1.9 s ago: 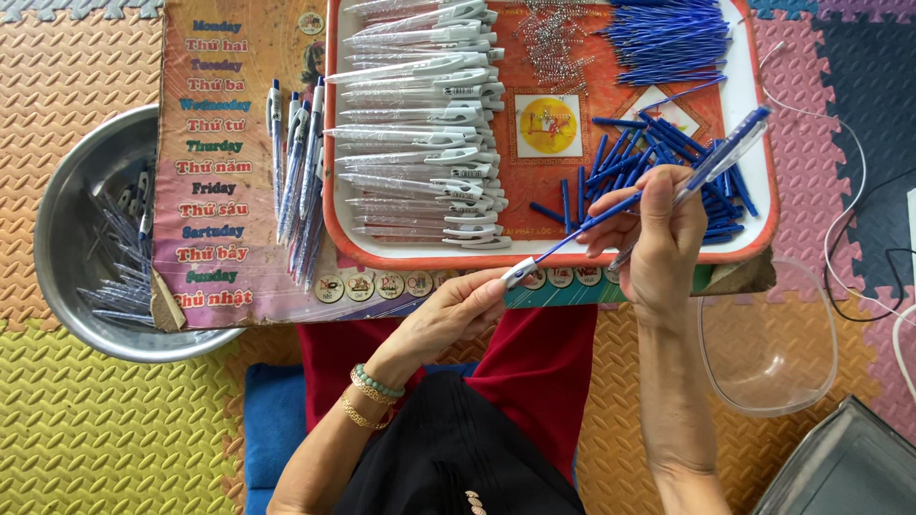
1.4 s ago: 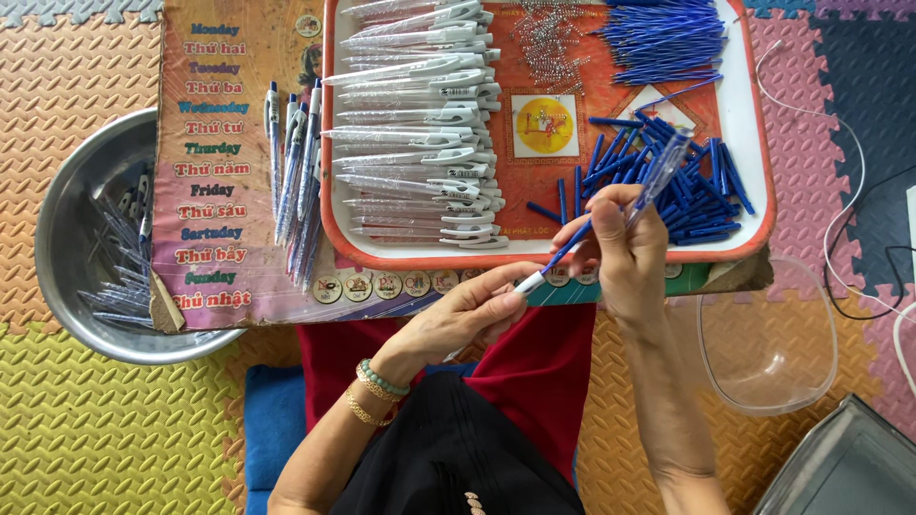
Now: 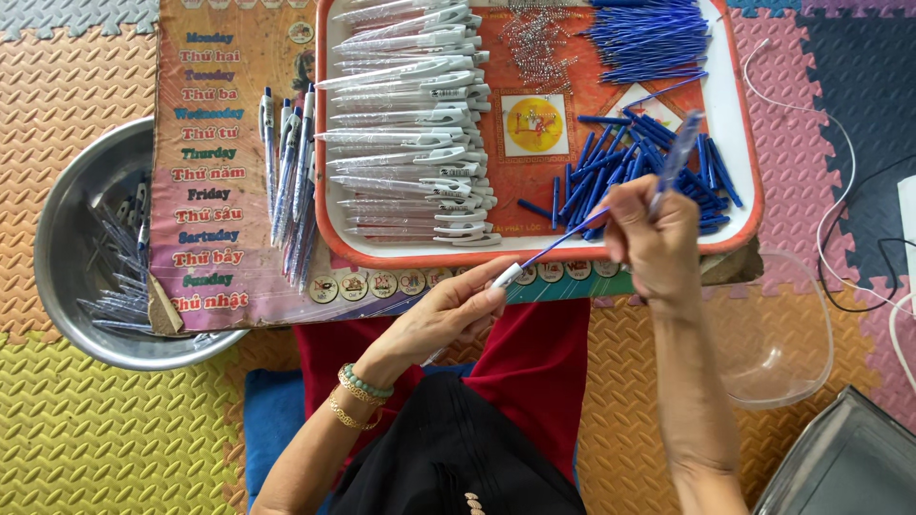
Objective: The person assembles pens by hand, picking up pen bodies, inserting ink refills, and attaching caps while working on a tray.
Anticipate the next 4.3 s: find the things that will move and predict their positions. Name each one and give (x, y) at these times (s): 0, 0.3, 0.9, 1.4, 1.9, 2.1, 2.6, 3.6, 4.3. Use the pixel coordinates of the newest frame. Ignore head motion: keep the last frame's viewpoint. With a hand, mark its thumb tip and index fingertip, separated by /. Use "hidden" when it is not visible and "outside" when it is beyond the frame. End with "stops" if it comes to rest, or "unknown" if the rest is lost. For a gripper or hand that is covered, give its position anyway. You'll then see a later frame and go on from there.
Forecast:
clear pen with blue top: (668, 175) (698, 167) (789, 82) (773, 68) (746, 54) (759, 54) (780, 87) (522, 128) (686, 171)
clear pen barrel with white clip: (474, 312) (469, 311) (493, 184) hidden hidden hidden (506, 15) (408, 11) hidden
thin blue ink refill: (567, 236) (580, 231) (690, 85) (684, 86) (665, 91) (665, 91) (665, 91) (665, 91) hidden
left hand: (496, 293)/(517, 258) (500, 303)/(514, 270) (520, 181)/(534, 161) (522, 20)/(527, 41) (532, 12)/(538, 43) (532, 9)/(534, 34) (515, 84)/(503, 84) (416, 21)/(435, 16) (353, 38)/outside
right hand: (618, 191)/(608, 210) (645, 170)/(634, 195) (757, 58)/(743, 76) (742, 54)/(733, 72) (723, 61)/(720, 60) (737, 67)/(732, 64) (741, 91)/(731, 88) (550, 142)/(531, 140) (636, 155)/(616, 151)

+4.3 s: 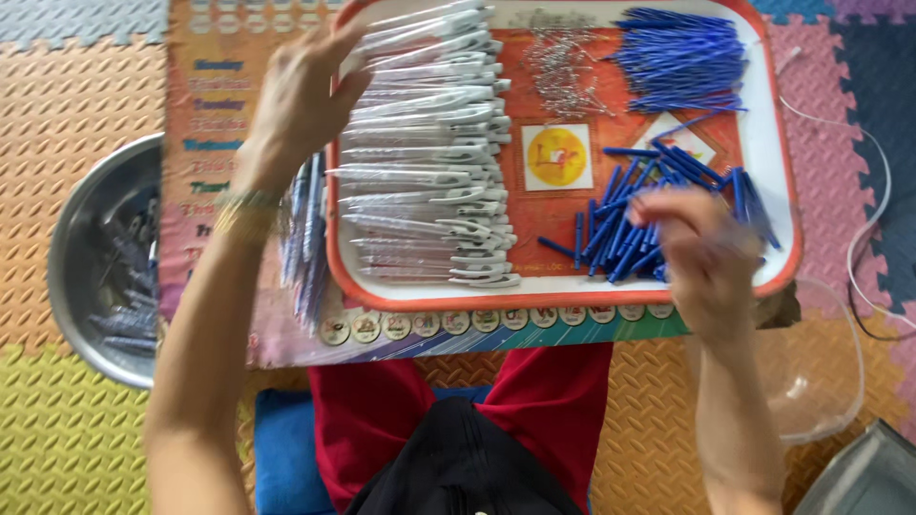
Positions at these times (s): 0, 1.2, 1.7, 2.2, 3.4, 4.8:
clear pen with blue top: (723, 236) (666, 368) (607, 365) (596, 356) (573, 413) (601, 261)
clear pen barrel with white clip: hidden (414, 301) (472, 331) (474, 329) (480, 323) (490, 381)
blue plastic plunger tube: hidden (444, 223) (503, 266) (502, 263) (502, 261) (546, 303)
left hand: (362, 72)/(373, 18) (411, 305)/(433, 269) (464, 327)/(492, 293) (466, 313)/(497, 290) (479, 316)/(497, 294) (516, 353)/(545, 329)
right hand: (667, 216)/(643, 206) (564, 355)/(596, 348) (512, 339)/(529, 335) (506, 328)/(523, 328) (492, 357)/(502, 362) (561, 264)/(550, 285)

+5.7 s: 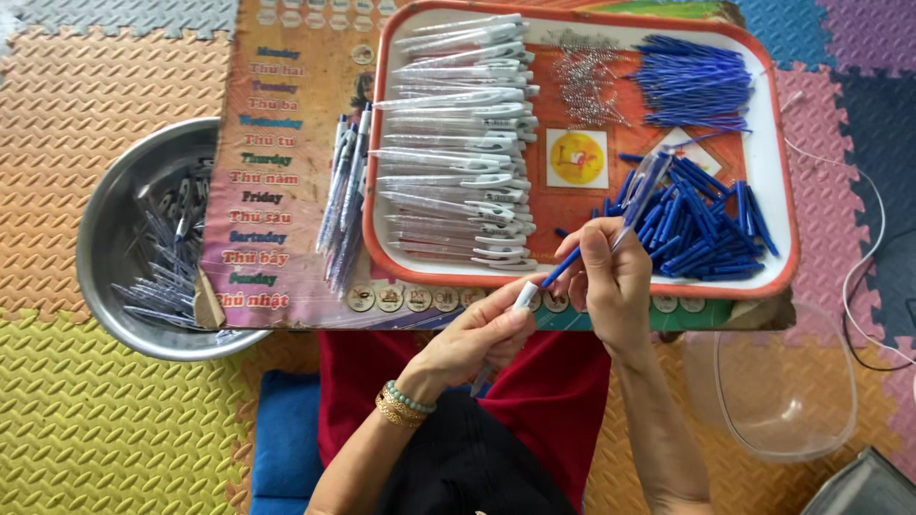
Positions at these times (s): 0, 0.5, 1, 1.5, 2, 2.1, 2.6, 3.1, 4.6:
clear pen with blue top: (634, 207) (707, 209) (651, 272) (589, 270) (718, 224) (734, 231) (744, 221) (822, 155) (744, 350)
clear pen barrel with white clip: (502, 338) (499, 335) (507, 312) (475, 245) (492, 259) (491, 262) (521, 230) (548, 149) hidden
blue plastic plunger tube: (564, 266) (651, 236) hidden hidden hidden hidden hidden hidden hidden
thin blue ink refill: hidden hidden hidden hidden (619, 247) (634, 245) (636, 233) (727, 145) (705, 146)
left hand: (520, 313)/(544, 271) (511, 301)/(536, 285) (536, 313)/(551, 291) (510, 271)/(528, 268) (531, 265)/(542, 246) (527, 268)/(542, 250) (572, 261)/(569, 237) (583, 152)/(572, 150) (351, 163)/(351, 136)
right hand: (595, 227)/(570, 248) (672, 217)/(667, 221) (618, 274)/(589, 288) (558, 265)/(538, 260) (659, 229)/(647, 238) (681, 225)/(669, 237) (686, 212)/(676, 226) (774, 141)/(755, 153) (709, 333)/(674, 339)

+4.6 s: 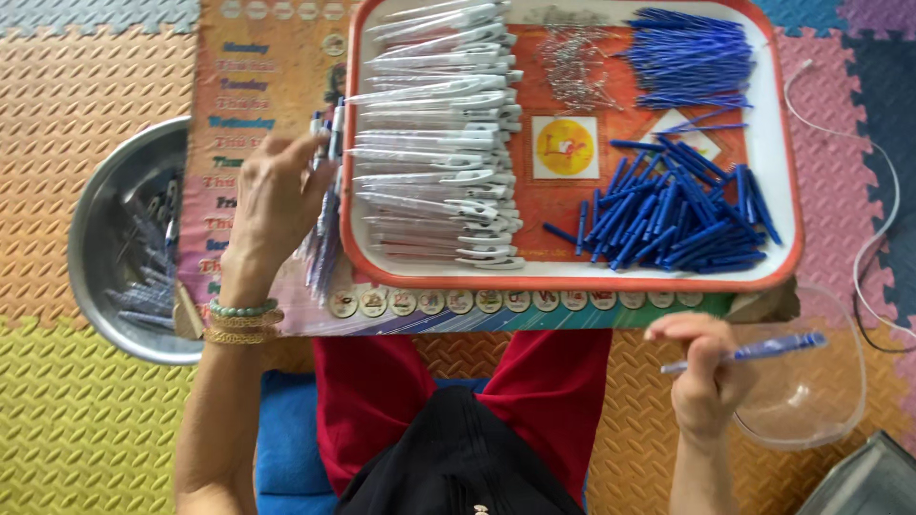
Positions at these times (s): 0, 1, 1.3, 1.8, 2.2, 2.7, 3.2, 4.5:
clear pen with blue top: (744, 352) (677, 366) (643, 347) (620, 345) (619, 344) (619, 343) (614, 368) (644, 244)
clear pen barrel with white clip: (315, 179) (413, 285) (485, 320) (496, 323) (499, 319) (502, 324) (510, 323) (509, 343)
blue plastic plunger tube: hidden (424, 214) (508, 260) (522, 260) (522, 258) (520, 261) (522, 254) (571, 291)
left hand: (329, 165)/(327, 136) (417, 286)/(444, 261) (489, 323)/(507, 286) (499, 324)/(520, 296) (502, 323)/(520, 292) (512, 328)/(531, 296) (514, 334)/(522, 294) (518, 328)/(545, 307)
right hand: (707, 335)/(672, 339) (652, 359)/(619, 359) (563, 335)/(574, 331) (536, 322)/(553, 320) (530, 320)/(548, 321) (530, 318)/(549, 318) (525, 319)/(544, 321) (601, 262)/(585, 273)

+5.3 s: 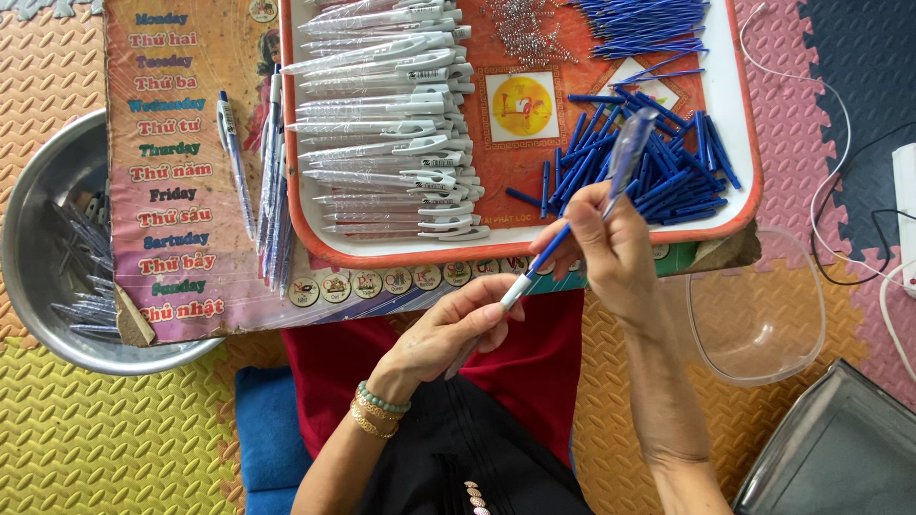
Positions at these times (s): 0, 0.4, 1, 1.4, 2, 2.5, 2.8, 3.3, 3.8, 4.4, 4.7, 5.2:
clear pen with blue top: (623, 175) (626, 175) (609, 159) (580, 199) (729, 100) (768, 41) (667, 148) (542, 179) (588, 147) (544, 39) (562, 45) (574, 69)
clear pen barrel with white clip: (487, 328) (478, 337) (468, 327) (474, 326) (480, 318) (470, 313) (461, 275) (435, 173) (369, 108) hidden hidden hidden
thin blue ink refill: hidden (533, 284) (516, 259) (530, 257) (610, 174) hidden hidden hidden hidden hidden hidden hidden
left hand: (499, 304)/(523, 281) (502, 316)/(530, 281) (482, 300)/(504, 261) (489, 297)/(516, 262) (488, 294)/(512, 274) (477, 292)/(500, 271) (481, 271)/(489, 236) (462, 202)/(474, 212) (427, 110)/(453, 105) (366, 53)/(365, 21) (341, 39)/(350, 27) (303, 24)/outside
right hand: (580, 204)/(570, 214) (585, 198)/(573, 214) (583, 172)/(585, 157) (540, 225)/(531, 238) (678, 107)/(658, 137) (752, 19)/(737, 40) (615, 158)/(590, 164) (517, 173)/(499, 187) (545, 161)/(532, 167) (535, 67)/(530, 62) (556, 72)/(550, 76) (547, 99)/(540, 89)

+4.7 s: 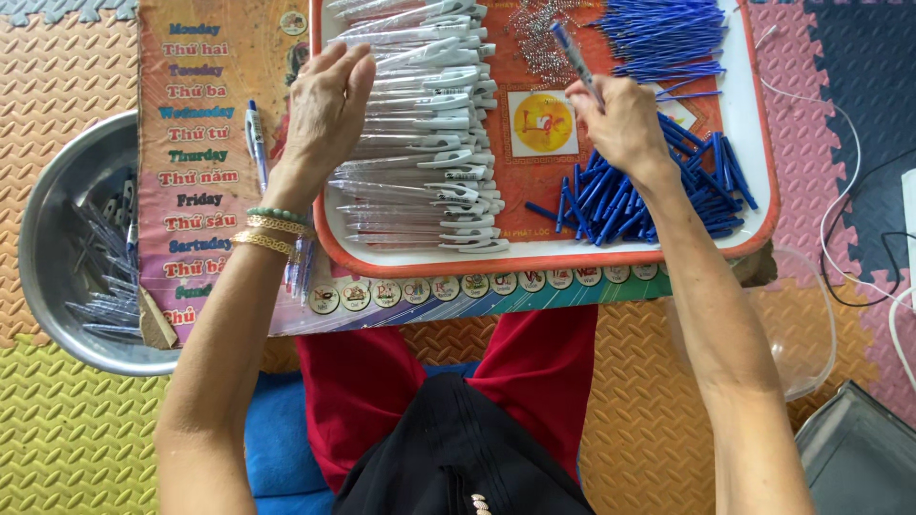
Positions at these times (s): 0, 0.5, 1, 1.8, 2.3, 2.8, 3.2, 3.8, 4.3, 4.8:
clear pen with blue top: (580, 69) (593, 95) (722, 254) (676, 341) (643, 323) (643, 333) (618, 349) (618, 356) (614, 363) (554, 399)
clear pen with white clip and blue button: (262, 164) (262, 164) (262, 164) (231, 175) (447, 304) (491, 333) (492, 331) (497, 333) (501, 327) (500, 318)
left hand: (368, 60)/(374, 48) (333, 46)/(341, 20) (398, 88)/(388, 50) (235, 170)/(233, 169) (443, 298)/(460, 265) (485, 308)/(517, 293) (490, 309)/(517, 297) (497, 314)/(521, 298) (501, 311)/(520, 294) (498, 300)/(515, 285)
right hand: (573, 95)/(567, 98) (566, 123)/(559, 112) (715, 264)/(631, 259) (676, 330)/(628, 338) (585, 321)/(600, 316) (576, 318)/(585, 317) (540, 325)/(558, 329) (537, 326)/(553, 333) (536, 323)/(551, 330) (514, 334)/(526, 341)

